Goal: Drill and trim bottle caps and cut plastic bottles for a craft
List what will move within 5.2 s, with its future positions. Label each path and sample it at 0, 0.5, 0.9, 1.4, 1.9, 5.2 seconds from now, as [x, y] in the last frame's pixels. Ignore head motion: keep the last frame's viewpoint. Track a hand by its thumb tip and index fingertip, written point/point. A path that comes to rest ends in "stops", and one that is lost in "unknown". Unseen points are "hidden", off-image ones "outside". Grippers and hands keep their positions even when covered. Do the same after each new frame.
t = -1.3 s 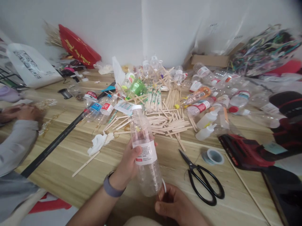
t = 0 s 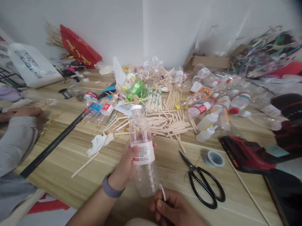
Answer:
right hand: [155, 201]/[153, 210] [155, 201]/[152, 212] [160, 211]/[156, 207] [160, 219]/[160, 208] [158, 214]/[162, 207] unknown

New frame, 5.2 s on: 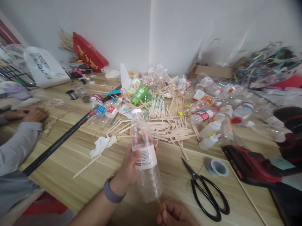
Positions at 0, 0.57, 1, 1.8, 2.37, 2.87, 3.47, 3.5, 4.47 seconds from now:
clear plastic bottle toy with white cap, skewer and pull string: [145, 157] [150, 161] [148, 159] [156, 163] [159, 172] [161, 172] [150, 173] [148, 172] [133, 161]
left hand: [141, 150]/[149, 138] [144, 153]/[155, 143] [142, 150]/[154, 148] [148, 178]/[174, 183] [147, 178]/[163, 200] [153, 183]/[165, 177] [138, 173]/[155, 170] [137, 172]/[154, 169] [122, 159]/[144, 156]

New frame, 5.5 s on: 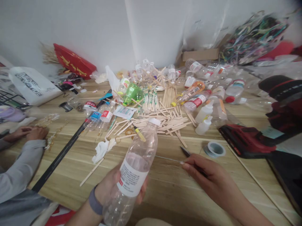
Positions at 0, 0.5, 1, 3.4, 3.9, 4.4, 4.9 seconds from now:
clear plastic bottle toy with white cap, skewer and pull string: [134, 174] [108, 166] [122, 160] [135, 173] [144, 176] [123, 168] [127, 167]
left hand: [118, 171]/[145, 167] [92, 171]/[124, 154] [109, 159]/[135, 149] [122, 168]/[143, 171] [132, 175]/[151, 177] [111, 163]/[138, 157] [115, 165]/[140, 159]

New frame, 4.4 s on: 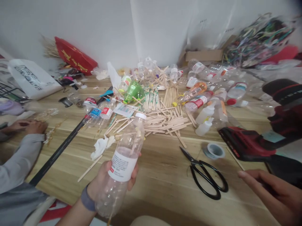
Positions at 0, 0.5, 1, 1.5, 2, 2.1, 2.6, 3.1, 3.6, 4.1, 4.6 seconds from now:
clear plastic bottle toy with white cap, skewer and pull string: [123, 165] [126, 165] [142, 173] [143, 174] [141, 176] [138, 179] [138, 176] [138, 177] [140, 176] [126, 164] [131, 171]
left hand: [111, 160]/[137, 155] [114, 162]/[139, 157] [130, 170]/[152, 179] [132, 170]/[155, 178] [129, 169]/[153, 178] [127, 169]/[151, 181] [130, 170]/[150, 175] [129, 174]/[149, 174] [131, 172]/[150, 171] [114, 161]/[140, 155] [120, 172]/[145, 165]

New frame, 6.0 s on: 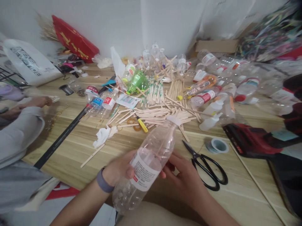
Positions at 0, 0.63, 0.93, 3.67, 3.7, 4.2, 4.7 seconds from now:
clear plastic bottle toy with white cap, skewer and pull string: [146, 167] [144, 152] [149, 140] [143, 142] [144, 142] [142, 141] [146, 141]
left hand: [132, 174]/[163, 155] [137, 150]/[154, 148] [154, 146]/[152, 133] [143, 149]/[149, 135] [143, 148]/[149, 135] [142, 145]/[149, 133] [143, 145]/[150, 134]
right hand: [166, 165]/[163, 174] [189, 161]/[182, 156] [172, 165]/[166, 167] unknown

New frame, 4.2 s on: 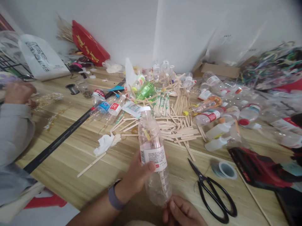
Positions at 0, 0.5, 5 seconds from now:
left hand: [155, 163]/[159, 149] [157, 164]/[159, 150] [160, 168]/[166, 149]

